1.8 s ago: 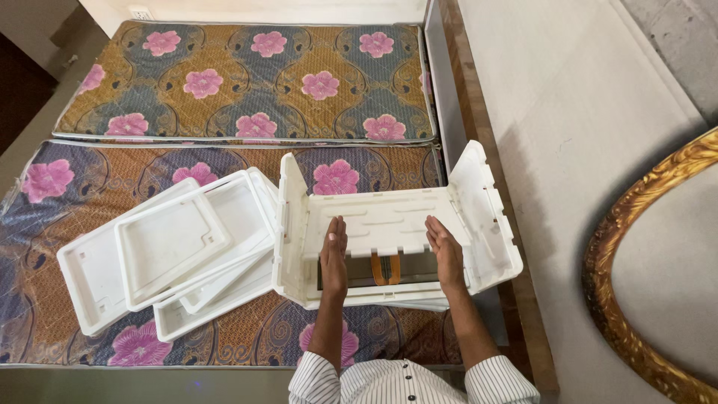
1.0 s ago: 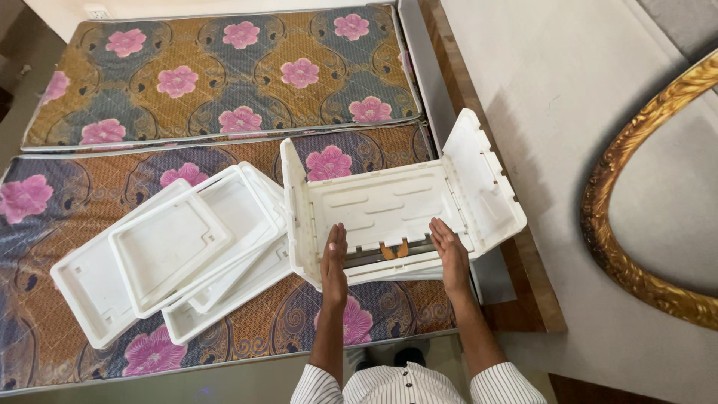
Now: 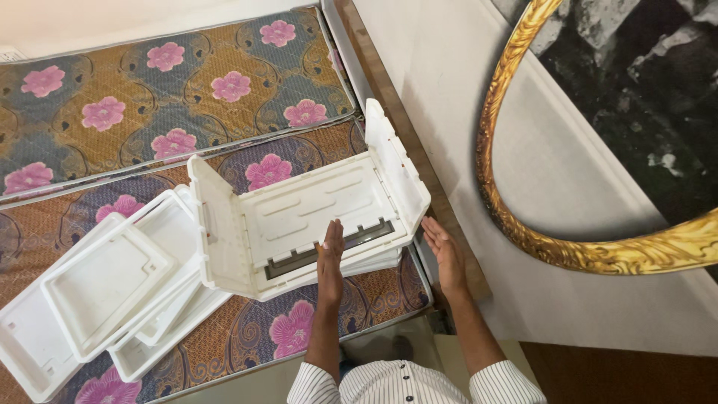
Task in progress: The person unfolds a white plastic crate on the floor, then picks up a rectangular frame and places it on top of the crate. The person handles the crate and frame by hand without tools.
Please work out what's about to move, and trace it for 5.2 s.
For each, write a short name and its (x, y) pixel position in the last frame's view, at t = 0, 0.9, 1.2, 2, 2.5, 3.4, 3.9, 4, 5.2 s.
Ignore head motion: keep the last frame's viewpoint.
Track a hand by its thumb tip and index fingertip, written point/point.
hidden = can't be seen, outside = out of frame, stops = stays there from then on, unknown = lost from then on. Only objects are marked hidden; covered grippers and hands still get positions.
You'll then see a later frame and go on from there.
white folding plastic crate with orange handles: (320, 222) (318, 226) (316, 226) (294, 227) (276, 240) (276, 240) (282, 243) (283, 243) (292, 237)
left hand: (325, 244)/(332, 222) (354, 250)/(350, 227) (343, 253)/(338, 229) (284, 268)/(281, 243) (232, 295)/(230, 269) (193, 324)/(201, 294) (212, 311)/(221, 280) (219, 307)/(229, 277) (240, 305)/(242, 280)
right hand: (445, 234)/(430, 219) (445, 220)/(431, 202) (436, 216)/(425, 200) (392, 219)/(380, 204) (342, 227)/(332, 214) (291, 256)/(280, 243) (312, 252)/(303, 238) (319, 252)/(311, 237) (362, 253)/(355, 238)

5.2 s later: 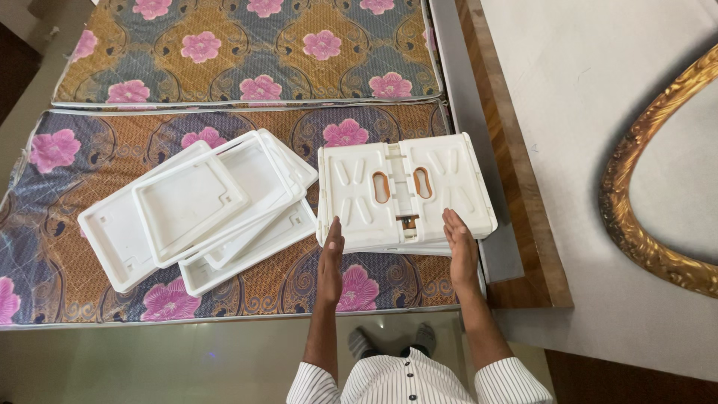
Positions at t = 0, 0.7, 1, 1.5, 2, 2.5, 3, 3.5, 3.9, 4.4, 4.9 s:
left hand: (334, 243)/(333, 221) (335, 248)/(334, 225) (334, 253)/(335, 229) (334, 272)/(333, 244) (350, 296)/(351, 263) (363, 289)/(364, 248) (361, 267)/(364, 213) (358, 261)/(361, 207) (338, 262)/(343, 211) (253, 298)/(254, 246) (186, 334)/(189, 279)
right hand: (464, 226)/(452, 210) (468, 233)/(455, 216) (468, 239)/(454, 222) (486, 264)/(471, 241) (503, 293)/(489, 260) (530, 292)/(513, 252) (585, 284)/(562, 231) (595, 284)/(575, 229) (569, 276)/(546, 221) (463, 256)/(445, 208) (391, 251)/(369, 212)

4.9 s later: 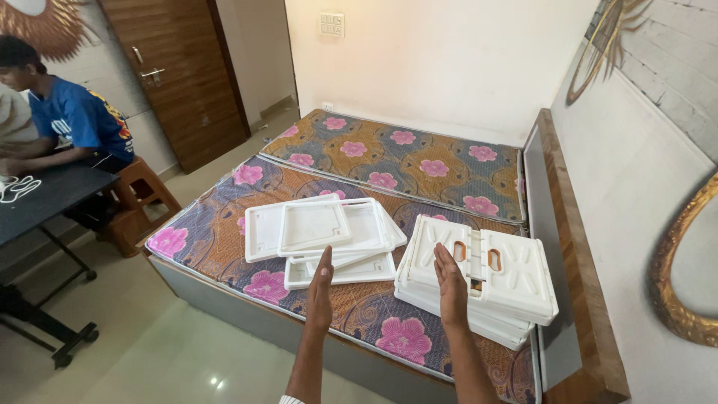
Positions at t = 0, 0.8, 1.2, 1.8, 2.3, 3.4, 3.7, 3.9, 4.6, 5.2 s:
left hand: (323, 269)/(327, 248) (346, 271)/(352, 252) (388, 271)/(397, 254) (450, 290)/(462, 275) (493, 308)/(505, 293) outside outside outside outside outside
right hand: (454, 265)/(442, 246) (481, 282)/(471, 263) (532, 313)/(522, 290) (611, 372)/(602, 346) outside/(655, 387) outside unknown

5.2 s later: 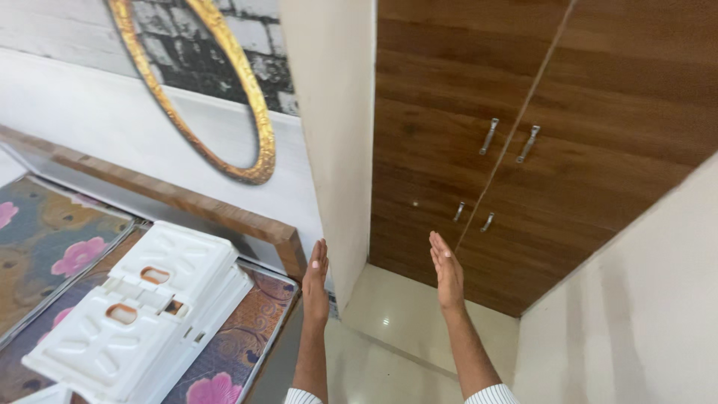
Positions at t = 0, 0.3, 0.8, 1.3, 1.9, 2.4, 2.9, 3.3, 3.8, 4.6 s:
white folding plastic crate with orange handles: (137, 299) (137, 299) (137, 299) (137, 299) (137, 299) (137, 299) (137, 299) (137, 299) (123, 305) (138, 307)
left hand: (314, 261)/(317, 242) (247, 282)/(251, 261) (133, 343)/(140, 316) (67, 380)/(74, 358) (63, 372)/(68, 359) (68, 370)/(73, 362) (89, 354)/(78, 357) (85, 367)/(62, 374) (88, 380)/(57, 391) (101, 385)/(90, 399)
right hand: (448, 250)/(438, 234) (381, 245)/(372, 230) (284, 262)/(275, 250) (218, 271)/(208, 264) (184, 260)/(175, 258) (173, 261)/(168, 263) (167, 257)/(167, 260) (178, 261)/(177, 257) (191, 266)/(190, 250) (202, 265)/(210, 261)

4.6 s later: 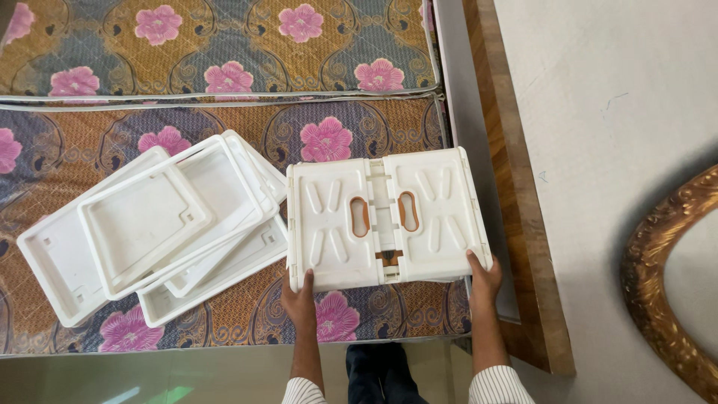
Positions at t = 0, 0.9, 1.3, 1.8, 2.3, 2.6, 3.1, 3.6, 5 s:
white folding plastic crate with orange handles: (385, 217) (388, 229) (386, 232) (373, 220) (350, 211) (343, 210) (330, 200) (331, 212) (420, 331)
left hand: (310, 271)/(296, 265) (308, 284)/(296, 271) (302, 293)/(291, 280) (288, 294)/(275, 280) (262, 304)/(242, 292) (245, 305)/(227, 287) (213, 278)/(198, 259) (194, 267)/(182, 249) (261, 362)/(252, 333)
right hand: (470, 252)/(478, 248) (479, 266)/(487, 253) (481, 271)/(491, 258) (482, 247)/(491, 228) (473, 231)/(481, 208) (470, 229)/(479, 208) (456, 240)/(472, 219) (447, 282)/(471, 265) outside

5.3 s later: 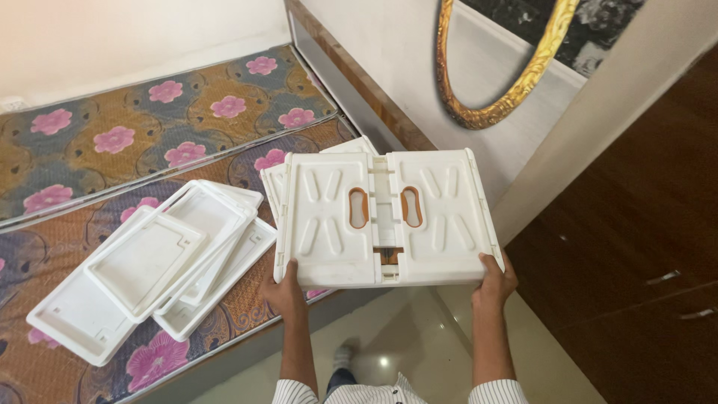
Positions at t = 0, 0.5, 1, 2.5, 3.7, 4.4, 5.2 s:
white folding plastic crate with orange handles: (385, 215) (394, 239) (425, 289) outside outside (591, 399) (545, 393)
left hand: (293, 261)/(280, 252) (291, 276)/(286, 264) (317, 296)/(313, 282) outside/(514, 385) (558, 368)/(556, 351) (515, 357)/(514, 344) (487, 356)/(487, 349)
right hand: (482, 256)/(493, 245) (495, 297)/(510, 283) (523, 386)/(545, 378) outside outside outside outside

